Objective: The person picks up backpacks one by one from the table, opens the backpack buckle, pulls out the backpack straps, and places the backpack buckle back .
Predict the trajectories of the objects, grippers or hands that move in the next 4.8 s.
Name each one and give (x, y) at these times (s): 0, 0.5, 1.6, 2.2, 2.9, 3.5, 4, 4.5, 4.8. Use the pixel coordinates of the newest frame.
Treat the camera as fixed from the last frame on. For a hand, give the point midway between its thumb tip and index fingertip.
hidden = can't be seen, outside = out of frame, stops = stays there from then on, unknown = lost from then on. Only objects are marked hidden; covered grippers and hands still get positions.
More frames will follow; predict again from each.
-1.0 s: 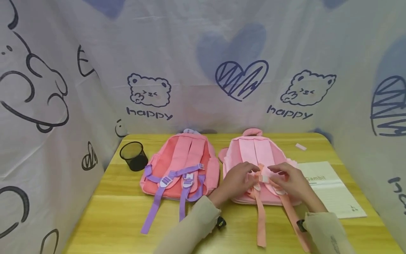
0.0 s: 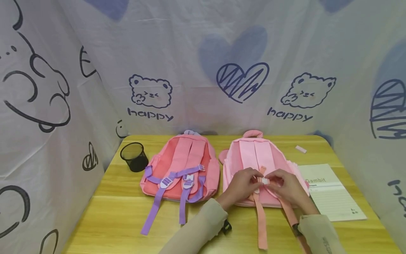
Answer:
peach backpack chest strap with white buckle: (265, 181) (265, 178) (264, 177) (264, 177) (264, 178) (264, 177) (258, 173) (255, 173) (254, 173)
left hand: (258, 177) (258, 176) (257, 174) (257, 174) (257, 175) (255, 175) (253, 172) (250, 171) (250, 170)
right hand: (261, 178) (263, 174) (261, 175) (261, 176) (261, 177) (264, 177) (266, 177) (261, 173) (257, 168)

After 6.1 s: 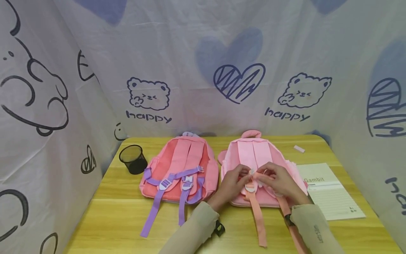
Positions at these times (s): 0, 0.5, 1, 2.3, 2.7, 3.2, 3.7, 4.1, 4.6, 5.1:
peach backpack chest strap with white buckle: (252, 173) (253, 173) (253, 173) (254, 173) (254, 173) (254, 173) (257, 175) stops

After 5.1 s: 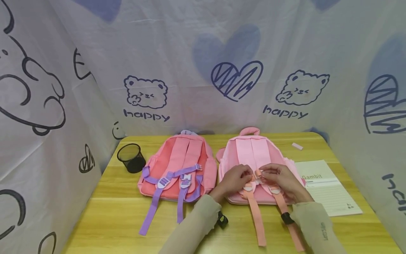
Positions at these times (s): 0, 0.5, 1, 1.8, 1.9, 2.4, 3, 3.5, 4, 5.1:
left hand: (248, 174) (247, 174) (247, 174) (249, 174) (248, 174) (250, 172) (248, 173) (247, 173) (252, 167) (246, 164)

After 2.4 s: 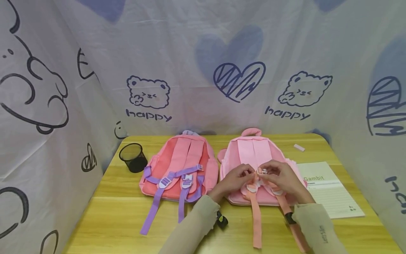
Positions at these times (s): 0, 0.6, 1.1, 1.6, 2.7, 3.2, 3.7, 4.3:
left hand: (252, 173) (250, 174) (249, 174) (254, 168) (248, 165) stops

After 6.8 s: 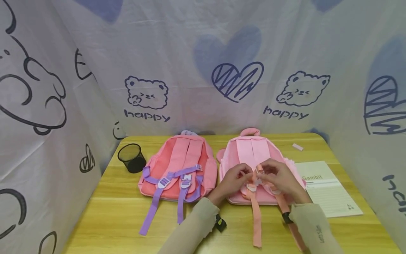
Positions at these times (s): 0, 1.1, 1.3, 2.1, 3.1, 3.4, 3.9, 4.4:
peach backpack chest strap with white buckle: (259, 169) (259, 170) (260, 171) (260, 171) (262, 168) (265, 167) (267, 168) (267, 170)
right hand: (253, 169) (254, 166) (254, 166) (255, 168) (259, 164) (265, 159) (270, 158) (270, 161)

